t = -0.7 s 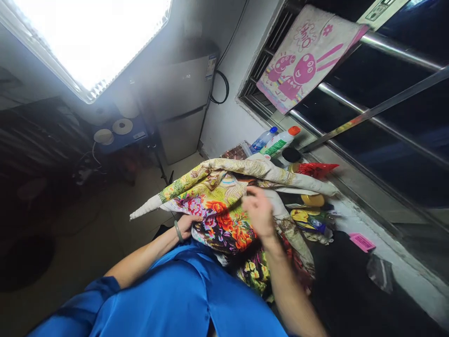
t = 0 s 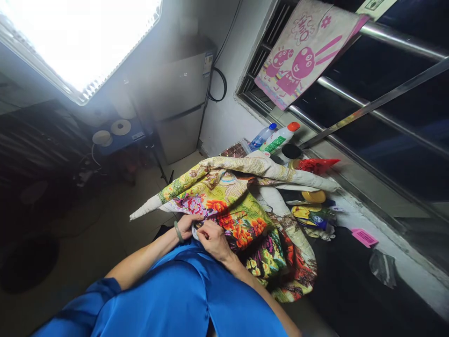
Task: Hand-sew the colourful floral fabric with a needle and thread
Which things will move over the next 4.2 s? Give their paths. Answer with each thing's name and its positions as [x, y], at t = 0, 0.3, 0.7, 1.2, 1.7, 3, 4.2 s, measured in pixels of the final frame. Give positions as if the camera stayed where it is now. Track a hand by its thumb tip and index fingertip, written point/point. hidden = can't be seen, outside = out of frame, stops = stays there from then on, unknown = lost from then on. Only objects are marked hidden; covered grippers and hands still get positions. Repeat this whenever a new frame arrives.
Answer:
sewing needle with dark thread: [197, 230] [207, 217] [206, 218] [204, 219] [203, 219] [251, 189] [207, 215]
right hand: [199, 230]/[197, 238] [208, 222]/[201, 220] [206, 218]/[203, 223] [207, 219]/[202, 224] [203, 220]/[202, 222] [267, 184]/[264, 192] [209, 215]/[205, 213]

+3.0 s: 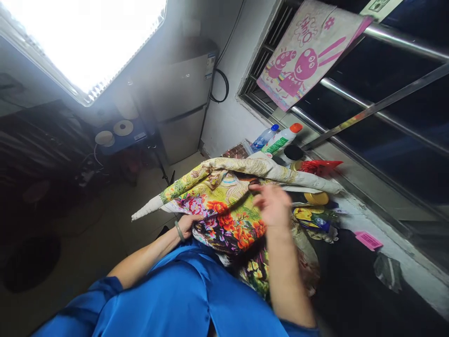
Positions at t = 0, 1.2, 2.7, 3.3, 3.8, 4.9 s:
sewing needle with dark thread: [253, 190] [208, 216] [206, 218] [208, 211] [333, 205] [206, 219]
right hand: [268, 186]/[266, 193] [210, 216]/[206, 214] [207, 217]/[203, 221] [210, 210]/[206, 212] [308, 201]/[296, 205] [210, 220]/[203, 222]

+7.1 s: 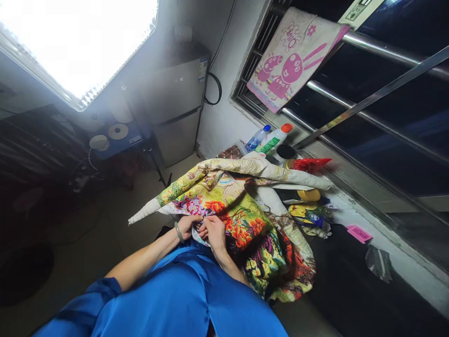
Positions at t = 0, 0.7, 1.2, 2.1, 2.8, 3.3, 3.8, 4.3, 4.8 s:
sewing needle with dark thread: [203, 219] [203, 219] [203, 219] [201, 222] [201, 221] [203, 215] [396, 201] [204, 219] [204, 219]
left hand: [205, 219]/[201, 220] [205, 217]/[201, 218] [205, 219]/[199, 217] [205, 219]/[200, 216] [205, 218]/[200, 217] [205, 217]/[203, 214] stops
right hand: [202, 217]/[204, 221] [202, 218]/[201, 221] [202, 216]/[201, 222] [200, 220]/[201, 223] [203, 220]/[202, 223] [202, 215]/[200, 218] [402, 168]/[392, 182] [205, 221]/[200, 223] [205, 219]/[201, 224]

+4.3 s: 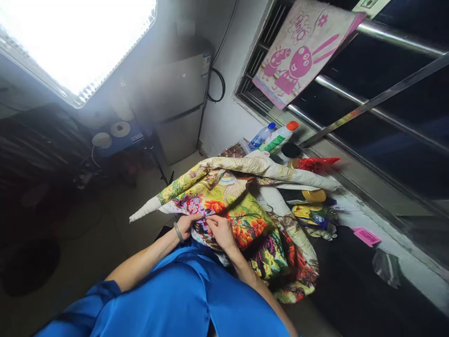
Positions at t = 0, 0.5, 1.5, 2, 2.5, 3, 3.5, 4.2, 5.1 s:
sewing needle with dark thread: [205, 218] [204, 218] [205, 218] [204, 218] [231, 205] [252, 199] [207, 218] [205, 218] [203, 220]
right hand: [206, 220]/[201, 222] [206, 218]/[202, 222] [204, 217]/[203, 221] [206, 217]/[203, 220] [245, 198]/[243, 202] [234, 201]/[233, 202] [208, 219]/[202, 223] [205, 218]/[202, 223] [203, 219]/[202, 222]

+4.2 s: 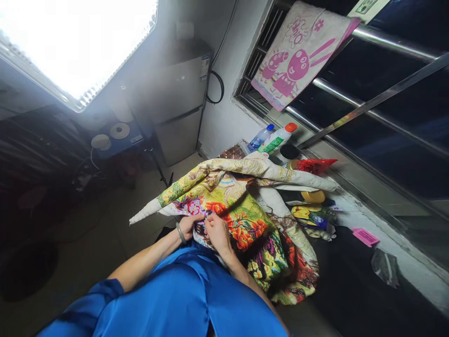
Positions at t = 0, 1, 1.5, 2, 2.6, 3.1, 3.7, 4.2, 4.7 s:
right hand: [206, 219]/[202, 224] [203, 221]/[202, 224] [203, 213]/[202, 214] unknown

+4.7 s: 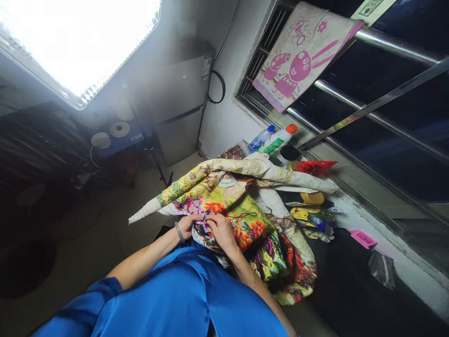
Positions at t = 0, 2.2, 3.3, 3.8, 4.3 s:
sewing needle with dark thread: [206, 218] hidden [225, 213] [268, 207] [368, 216]
left hand: [205, 219]/[205, 213] [189, 213]/[180, 208] [202, 210]/[195, 217] [210, 219]/[204, 227] [188, 224]/[183, 229]

